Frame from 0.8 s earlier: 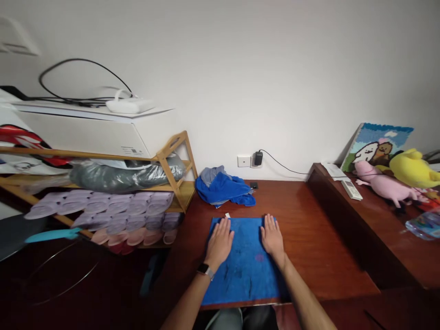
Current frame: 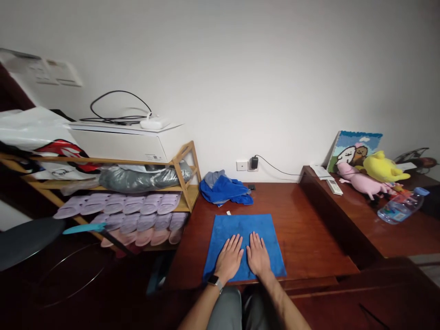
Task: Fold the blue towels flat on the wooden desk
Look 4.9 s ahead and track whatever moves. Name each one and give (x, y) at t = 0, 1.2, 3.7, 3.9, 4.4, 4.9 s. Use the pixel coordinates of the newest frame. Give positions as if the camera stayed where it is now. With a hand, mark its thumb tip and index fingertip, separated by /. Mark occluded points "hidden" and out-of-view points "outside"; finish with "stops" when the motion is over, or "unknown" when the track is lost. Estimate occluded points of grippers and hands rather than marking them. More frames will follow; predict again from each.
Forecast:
small light blue stained towel: (244, 244) (244, 244) (291, 199) (290, 199) (298, 201) (298, 201)
large royal blue towel: (224, 191) (224, 191) (224, 191) (224, 191) (222, 193) (208, 179)
left hand: (241, 249)/(241, 236) (227, 228)/(225, 218) unknown
right hand: (248, 246)/(251, 234) (263, 225)/(267, 217) (287, 207)/(287, 201) (281, 206)/(281, 201) (229, 201)/(227, 196) (220, 153)/(222, 152)

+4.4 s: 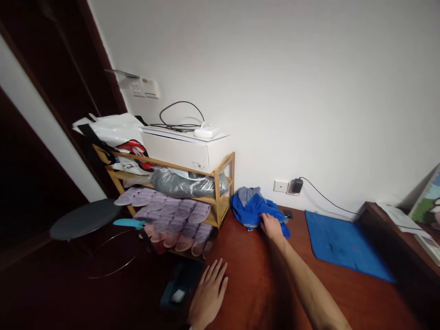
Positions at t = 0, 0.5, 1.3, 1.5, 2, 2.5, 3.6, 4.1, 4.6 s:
large royal blue towel: (257, 212) (247, 195) (323, 289) outside outside outside outside outside (281, 312)
left hand: (224, 279)/(228, 262) (226, 279)/(229, 262) (254, 290)/(251, 275) (286, 295)/(283, 278) (233, 280)/(243, 272) outside/(226, 303) unknown
right hand: (264, 223)/(261, 217) (265, 168)/(266, 167) (298, 201)/(301, 191) (313, 255)/(325, 252) outside/(431, 288) outside outside outside (361, 283)/(358, 280)

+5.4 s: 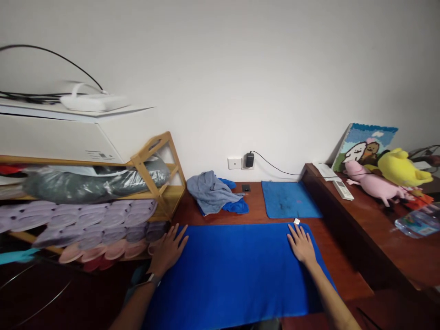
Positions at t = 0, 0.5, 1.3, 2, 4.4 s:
left hand: (186, 238)/(186, 226) (213, 239)/(216, 227) (187, 237)/(185, 225) (186, 240)/(185, 227) unknown
right hand: (290, 236)/(290, 225) (226, 242)/(228, 228) (294, 231)/(298, 221) (291, 234)/(294, 224) (303, 272)/(306, 256)

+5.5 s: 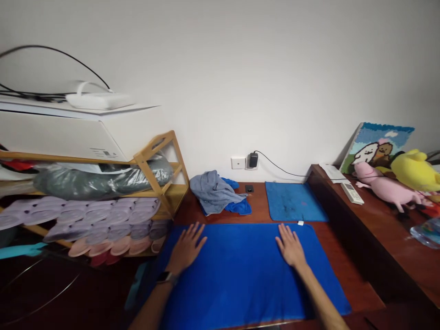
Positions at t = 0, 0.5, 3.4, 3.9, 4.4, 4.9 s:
large royal blue towel: (243, 272) (243, 272) (202, 280) (203, 275) (186, 276) (148, 300)
left hand: (206, 239)/(205, 225) (210, 236)/(211, 224) outside unknown
right hand: (276, 238)/(279, 226) (277, 236)/(280, 224) (183, 226)/(182, 230) (178, 233)/(177, 237) (165, 226)/(174, 225) (245, 228)/(244, 213)

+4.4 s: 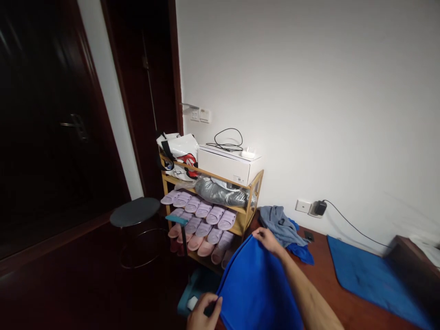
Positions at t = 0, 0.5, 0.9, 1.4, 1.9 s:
large royal blue towel: (258, 289) (283, 287) outside outside (326, 325)
right hand: (251, 234)/(254, 237) (348, 256)/(336, 247) (429, 327)/(409, 307) outside (315, 245)/(310, 243)

